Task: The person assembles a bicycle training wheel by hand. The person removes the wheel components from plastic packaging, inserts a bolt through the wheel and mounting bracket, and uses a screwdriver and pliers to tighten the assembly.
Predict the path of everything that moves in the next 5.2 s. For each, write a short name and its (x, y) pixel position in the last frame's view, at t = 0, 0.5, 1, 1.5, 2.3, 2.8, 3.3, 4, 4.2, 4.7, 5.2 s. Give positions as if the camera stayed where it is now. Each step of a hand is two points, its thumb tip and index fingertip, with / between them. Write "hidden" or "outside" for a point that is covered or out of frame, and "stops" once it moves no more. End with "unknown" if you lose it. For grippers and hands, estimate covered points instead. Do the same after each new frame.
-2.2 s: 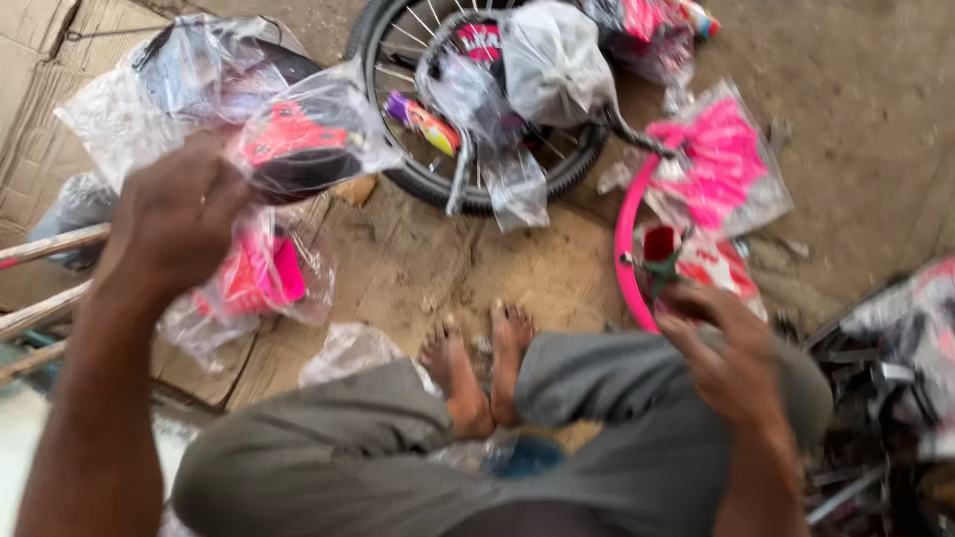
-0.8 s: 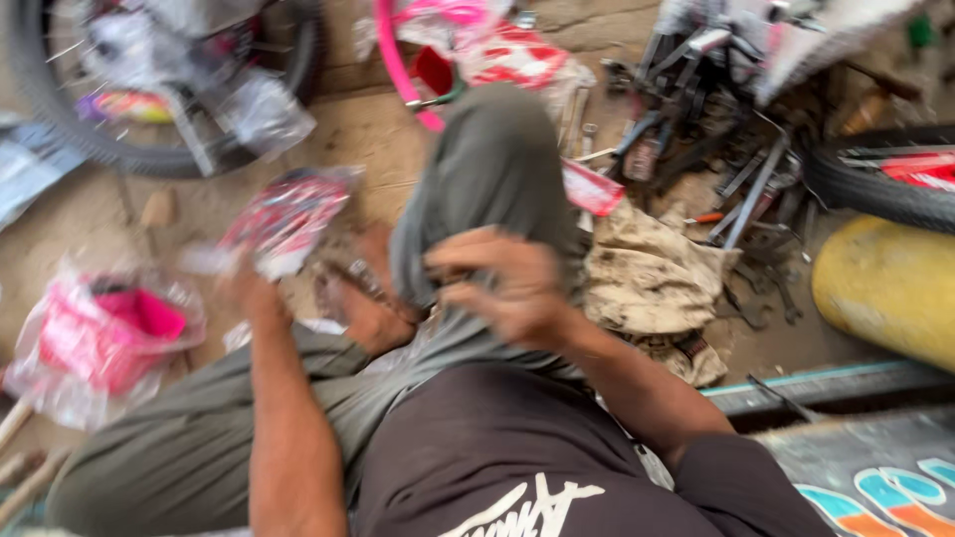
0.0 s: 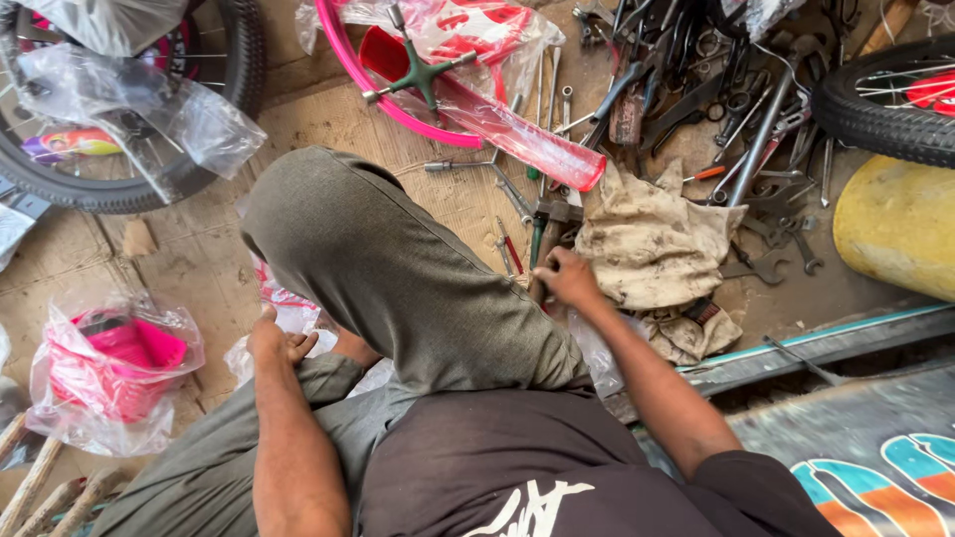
clear plastic bag with red print: (286, 298) (256, 325) (188, 286) (230, 285) (218, 272) (220, 268) (240, 254) (181, 265) (226, 279) (242, 285) (248, 276)
dirty beige rag: (657, 246) (646, 244) (631, 289) (625, 275) stops
bicycle wheel with red disc: (903, 97) (903, 97) (903, 97) (903, 97) outside (888, 67) (823, 38) stops
left hand: (271, 305)/(283, 318) (235, 303)/(250, 290) (166, 299)/(181, 310) (207, 299)/(206, 308) (204, 288)/(214, 303) (189, 281)/(200, 304) (218, 299)/(215, 314) (226, 304)/(221, 322) (228, 308)/(223, 331) (238, 316)/(235, 343) (236, 303)/(243, 318)
right hand: (540, 268)/(552, 267) (574, 277)/(573, 269) (559, 341)/(558, 331) (561, 242)/(565, 231) (848, 73)/(807, 90) (832, 96)/(854, 100) (756, 182)/(773, 177) (747, 159)/(754, 144) (681, 152)/(710, 141) (678, 155)/(685, 170) (610, 242)/(633, 228)

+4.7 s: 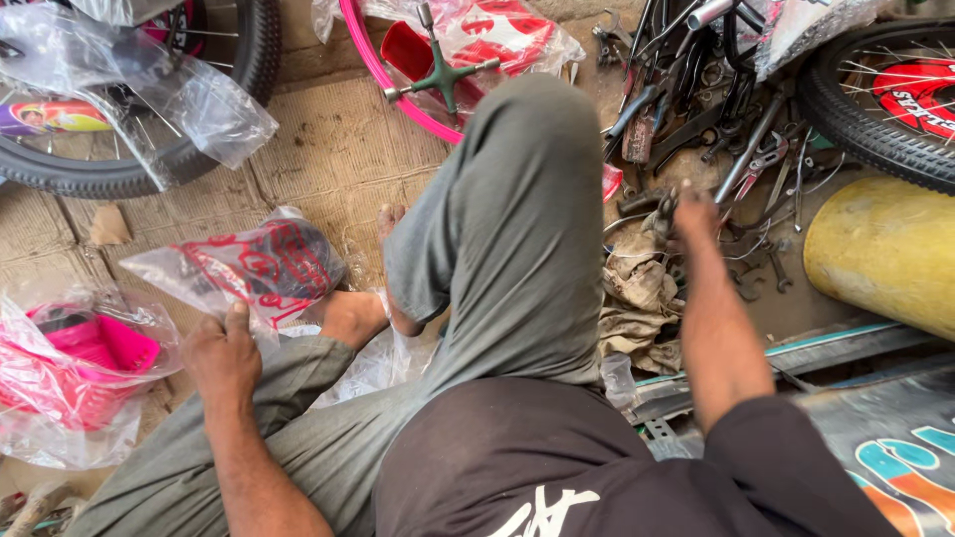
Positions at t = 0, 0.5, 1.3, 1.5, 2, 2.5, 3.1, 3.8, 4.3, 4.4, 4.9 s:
clear plastic bag with red print: (246, 272) (273, 253) (264, 253) (259, 225) (245, 146) (350, 245) (367, 190) (322, 206) (220, 213) (195, 221) outside
large metal scissors: hidden hidden (659, 175) (670, 164) (333, 302) (338, 197) (432, 23) (429, 31) (456, 40) (461, 36) (448, 44)
bent black metal bracket: hidden hidden hidden hidden hidden hidden hidden (380, 177) (359, 197) stops
left hand: (239, 304)/(231, 332) (241, 290)/(246, 307) (226, 282)/(235, 304) (232, 255)/(234, 259) (228, 205)/(246, 214) (382, 309)/(382, 315) (301, 255)/(296, 255) (270, 246)/(255, 250) (159, 297)/(134, 295) (108, 323)/(79, 319) outside
right hand: (685, 186)/(687, 201) (615, 262)/(637, 251) (664, 213)/(659, 189) (688, 228)/(643, 201) (390, 308)/(330, 328) (370, 213)/(341, 230) (485, 50)/(433, 57) (470, 52)/(427, 62) (480, 49)/(449, 59) (482, 48)/(453, 59) (473, 46)/(445, 60)

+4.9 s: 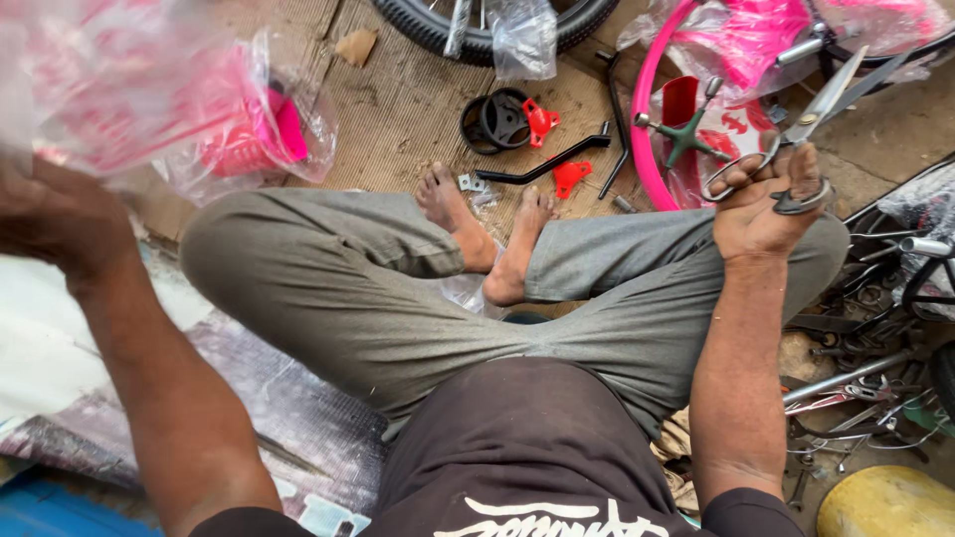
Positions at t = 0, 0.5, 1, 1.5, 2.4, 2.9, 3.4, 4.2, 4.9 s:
clear plastic bag with red print: (119, 82) (197, 222) (213, 221) stops
large metal scissors: (795, 134) (799, 111) (802, 82) (741, 85) (587, 134) (586, 133) (576, 132) (524, 204) (515, 198)
small clear hardware packet: (483, 197) (483, 197) (492, 190) (501, 183) (547, 212) (542, 202) (542, 200) (472, 140) (489, 163)
left hand: (34, 147)/(24, 126) (210, 266)/(206, 256) (497, 179)/(492, 178) (494, 189)/(490, 187) (547, 221)/(549, 204) (527, 186)/(532, 190) (546, 199)/(552, 188) (468, 146)/(466, 139) (496, 162)/(490, 149)
right hand: (818, 152)/(773, 142) (814, 138)/(772, 125) (769, 118)/(784, 98) (680, 143)/(740, 82) (562, 204)/(580, 146) (561, 199)/(581, 139) (558, 202)/(569, 143) (525, 283)/(534, 215) (518, 277)/(527, 208)

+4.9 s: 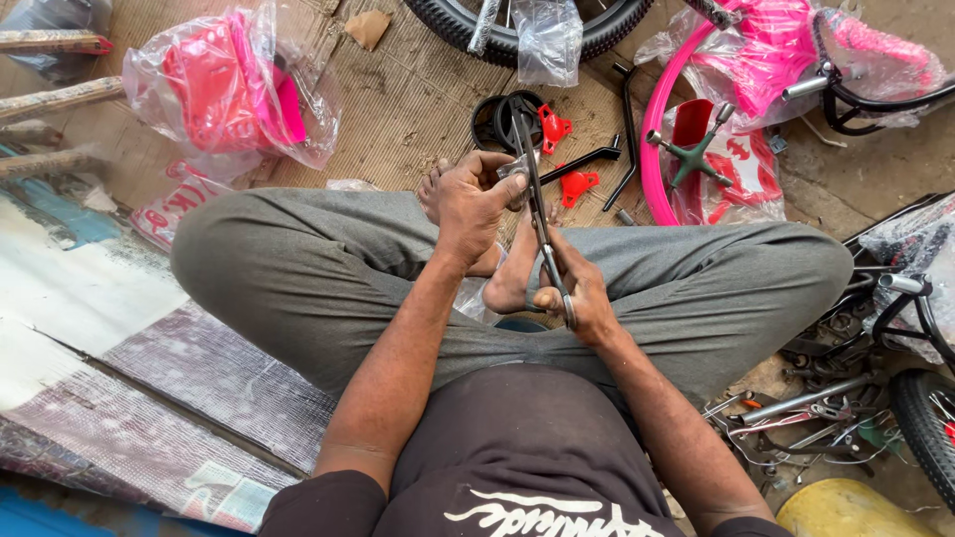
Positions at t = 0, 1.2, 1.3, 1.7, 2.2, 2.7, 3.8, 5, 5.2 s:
large metal scissors: (537, 216) (532, 226) (533, 225) (775, 182) (852, 186) (832, 179) hidden hidden hidden
small clear hardware packet: (513, 176) (504, 207) (507, 207) (519, 224) (527, 186) (528, 185) (514, 174) (408, 93) (360, 83)
bent black metal bracket: (575, 164) (575, 164) (575, 164) (575, 164) (575, 164) (575, 164) (575, 164) (575, 164) (552, 165)
left hand: (522, 177)/(516, 161) (516, 199)/(515, 191) (519, 204)/(516, 197) (523, 218)/(524, 213) (522, 183)/(525, 173) (523, 186)/(520, 183) (511, 174)/(506, 169) (401, 91)/(369, 57) (336, 89)/(308, 64)
right hand: (536, 302)/(543, 225) (539, 299)/(541, 231) (540, 294)/(544, 232) (773, 220)/(746, 206) (852, 238)/(852, 197) (839, 225)/(829, 187) (761, 366)/(807, 374) (613, 159)/(621, 134) (566, 170)/(559, 160)

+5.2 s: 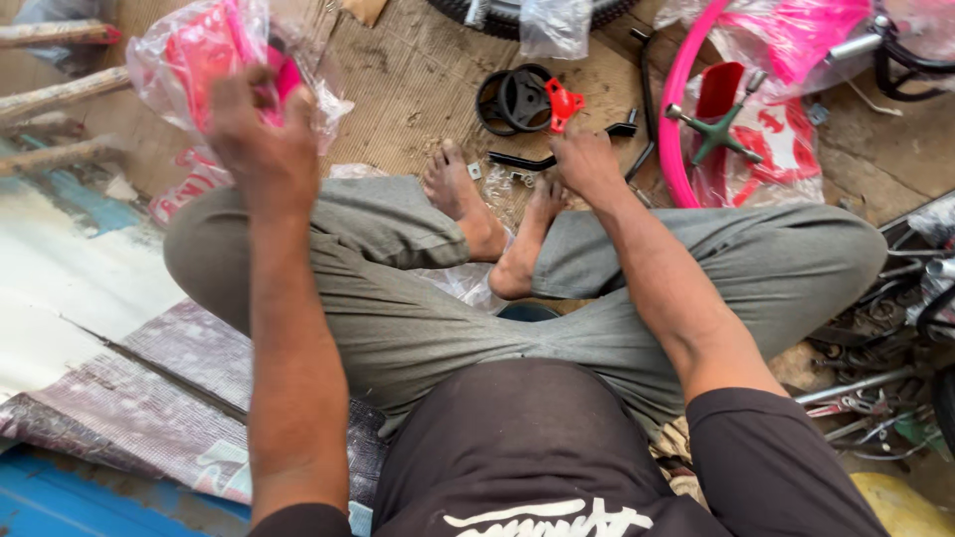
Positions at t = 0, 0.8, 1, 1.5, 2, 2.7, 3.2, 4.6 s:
black plastic training wheel: (525, 97) (525, 97) (525, 97) (525, 97) (531, 103) (540, 112) (611, 81) (604, 123)
bent black metal bracket: (549, 160) (458, 101) (326, 66) (363, 51) (454, 56) (468, 41) (549, 110) (537, 167)
left hand: (311, 102)/(279, 77) (428, 95)/(436, 86) (387, 55)/(359, 71) (394, 18)/(395, 21) (477, 71)/(458, 31) (487, 68)/(462, 21) (549, 149)/(539, 90) (564, 190)/(581, 131)
right hand: (564, 163)/(557, 153) (599, 100)/(599, 93) (547, 164)/(541, 148) (540, 150)/(538, 133) (573, 126)/(583, 119) (525, 117)/(537, 94) (613, 124)/(619, 77) (734, 163)/(675, 139)

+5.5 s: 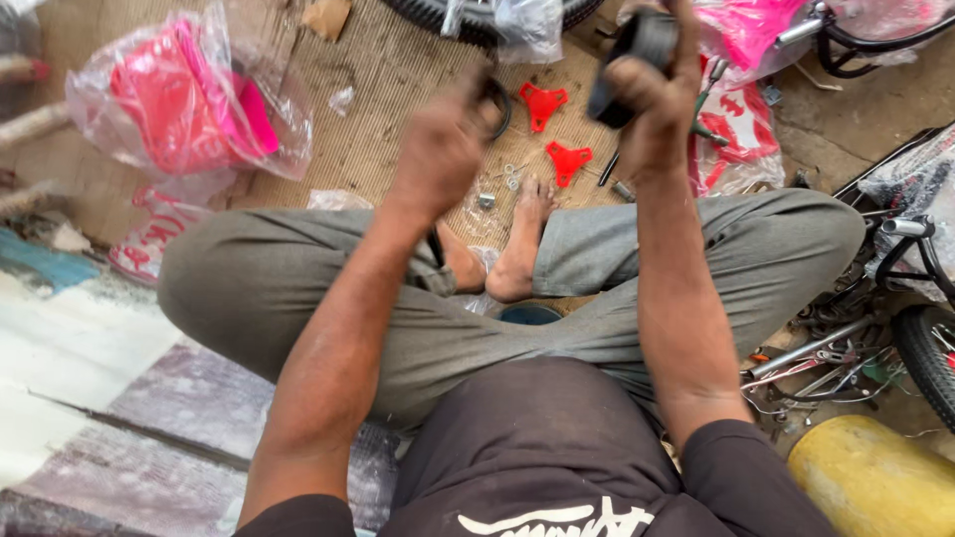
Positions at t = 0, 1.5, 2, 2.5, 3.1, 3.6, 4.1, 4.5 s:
black plastic training wheel: (630, 70) (574, 135) (574, 135) (574, 135) (568, 61) (576, 52) (563, 51) (553, 60)
bent black metal bracket: (455, 149) (489, 91) (494, 101) (477, 81) (515, 94) (516, 86) stops
metal axle bolt: hidden (521, 42) (521, 47) (508, 23) (545, 58) stops
left hand: (491, 108)/(481, 60) (502, 102)/(495, 66) (515, 112)/(522, 91) (498, 90)/(508, 67) (512, 120)/(508, 77) stops
right hand: (594, 95)/(643, 13) (564, 44)/(570, 37) (548, 66)/(547, 50) (606, 116)/(610, 110) (617, 81)/(604, 91) (639, 54)/(615, 73) (607, 71)/(587, 87) (588, 80)/(573, 79)

